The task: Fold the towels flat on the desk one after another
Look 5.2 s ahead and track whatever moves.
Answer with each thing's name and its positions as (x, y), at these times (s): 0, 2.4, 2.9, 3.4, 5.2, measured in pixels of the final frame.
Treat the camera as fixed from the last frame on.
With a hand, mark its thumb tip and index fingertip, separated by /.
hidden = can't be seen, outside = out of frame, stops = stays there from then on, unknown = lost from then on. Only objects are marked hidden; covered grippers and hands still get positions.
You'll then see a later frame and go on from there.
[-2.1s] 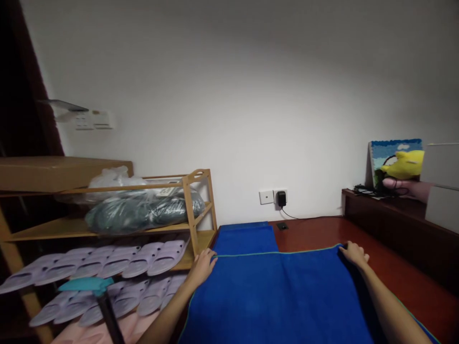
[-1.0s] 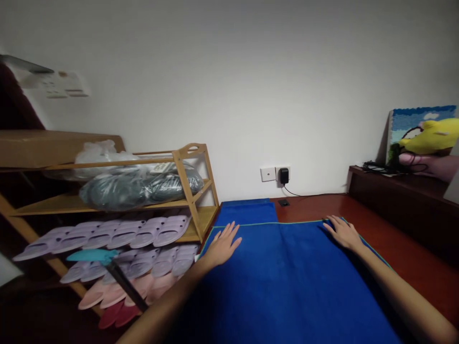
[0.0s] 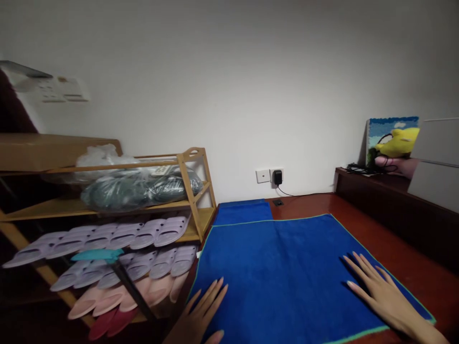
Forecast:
blue towel with green trim: (283, 275) (286, 270) (284, 267) (277, 266) outside
left hand: (220, 326)/(229, 287) (278, 215)/(275, 211) (275, 201)/(273, 199) (253, 182)/(255, 180) (168, 275)/(175, 279)

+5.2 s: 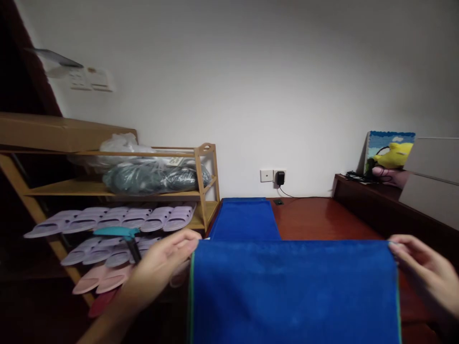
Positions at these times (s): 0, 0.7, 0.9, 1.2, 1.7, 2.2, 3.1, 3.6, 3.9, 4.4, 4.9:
blue towel with green trim: (294, 296) (279, 277) (277, 269) (273, 265) (273, 268) (275, 272) (275, 272) (275, 272) (275, 272) (275, 280) (271, 275)
left hand: (198, 242)/(200, 249) (223, 232)/(223, 239) (224, 224)/(226, 231) (226, 222)/(229, 225) (253, 242)/(251, 229) (257, 278)/(259, 250) (242, 341)/(254, 299) outside/(256, 299) (253, 276)/(261, 251) (234, 226)/(234, 221) (236, 230)/(233, 229)
right hand: (381, 250)/(379, 248) (321, 231)/(325, 237) (317, 226)/(318, 230) (309, 224)/(309, 226) (289, 239)/(289, 228) (291, 259)/(290, 240) unknown

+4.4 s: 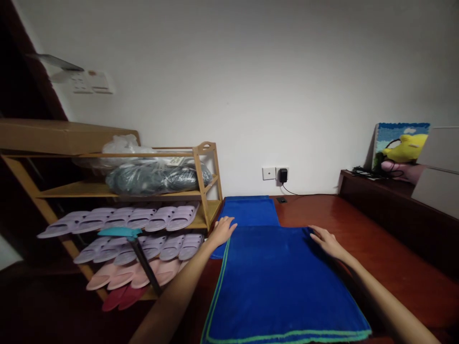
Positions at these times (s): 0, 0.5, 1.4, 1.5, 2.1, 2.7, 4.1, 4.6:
blue towel with green trim: (278, 280) (274, 274) (271, 268) (270, 266) (256, 260) (252, 279) (249, 220) (246, 218)
left hand: (236, 225)/(237, 219) (238, 229)/(235, 227) (213, 213)/(214, 212) (210, 212)/(211, 210) (178, 205)/(179, 201) (147, 219)/(154, 213) (200, 184)/(201, 185) (189, 173)/(188, 177)
right hand: (313, 236)/(309, 228) (307, 232)/(308, 229) (334, 216)/(329, 217) (336, 215)/(330, 215) (342, 208)/(336, 203) (375, 223)/(370, 215) (307, 184)/(307, 189) (311, 175)/(311, 182)

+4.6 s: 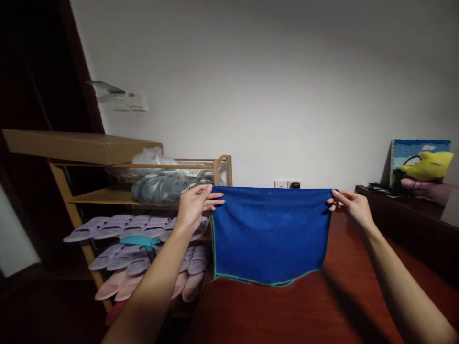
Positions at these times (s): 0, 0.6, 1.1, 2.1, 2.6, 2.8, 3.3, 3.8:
blue towel with green trim: (270, 234) (269, 239) (267, 244) (264, 249) (268, 259) (271, 266) (277, 284) (286, 293)
stack of blue towels: (260, 214) (260, 214) (260, 214) (260, 214) (261, 216) (264, 220) (268, 230) (272, 234)
left hand: (215, 186)/(213, 190) (228, 190)/(228, 194) unknown
right hand: (333, 192)/(332, 198) (312, 195)/(313, 200) (297, 208)/(298, 209) (270, 227)/(274, 221) (274, 234)/(278, 226) (278, 239)/(282, 229) (286, 251)/(289, 239) (292, 260)/(295, 245)

